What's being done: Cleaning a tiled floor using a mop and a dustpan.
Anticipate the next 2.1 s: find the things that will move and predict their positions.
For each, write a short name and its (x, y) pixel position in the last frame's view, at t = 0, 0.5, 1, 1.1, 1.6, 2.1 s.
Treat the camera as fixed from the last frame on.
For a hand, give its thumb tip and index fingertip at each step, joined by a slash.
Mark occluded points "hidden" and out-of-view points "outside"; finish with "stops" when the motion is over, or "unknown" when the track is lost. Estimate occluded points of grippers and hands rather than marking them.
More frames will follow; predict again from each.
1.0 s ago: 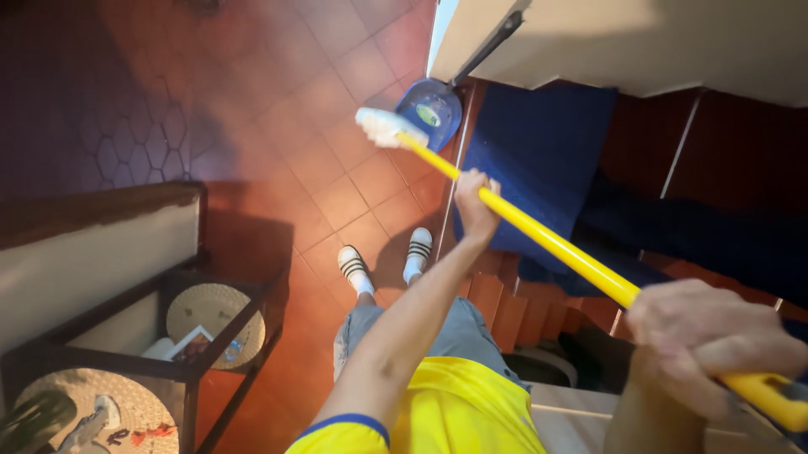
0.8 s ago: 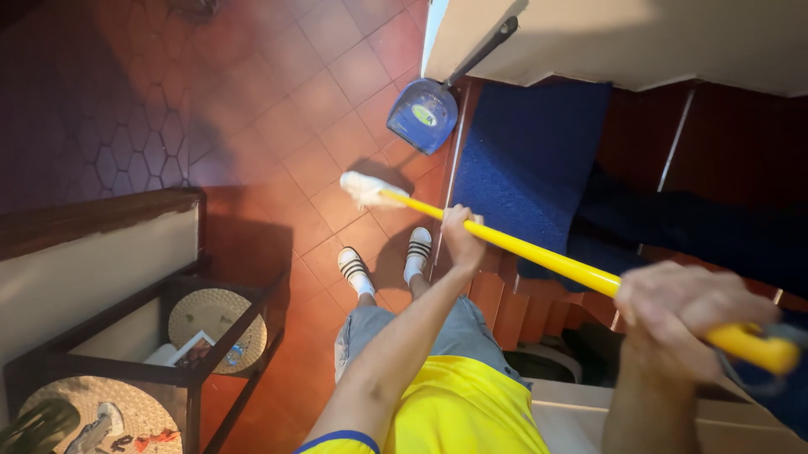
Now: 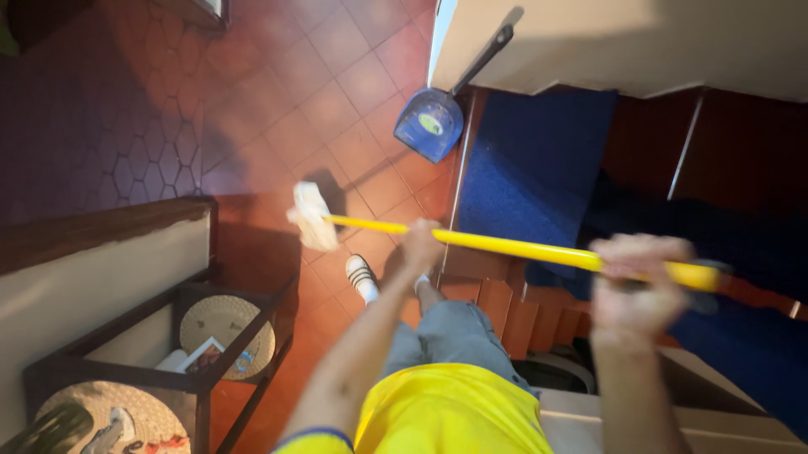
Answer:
yellow-handled mop with white head: (470, 241) (509, 270) (511, 290) (510, 284) (500, 274) (317, 267)
left hand: (447, 232)/(441, 232) (483, 250)/(486, 246) (491, 278)/(483, 271) (489, 267)/(488, 265) (483, 249)/(470, 252) (335, 252)/(331, 258)
right hand: (642, 254)/(641, 278) (657, 358)/(660, 383) (661, 379)/(661, 417) (656, 372)/(656, 409) (683, 371)/(683, 393) (470, 91)/(462, 74)

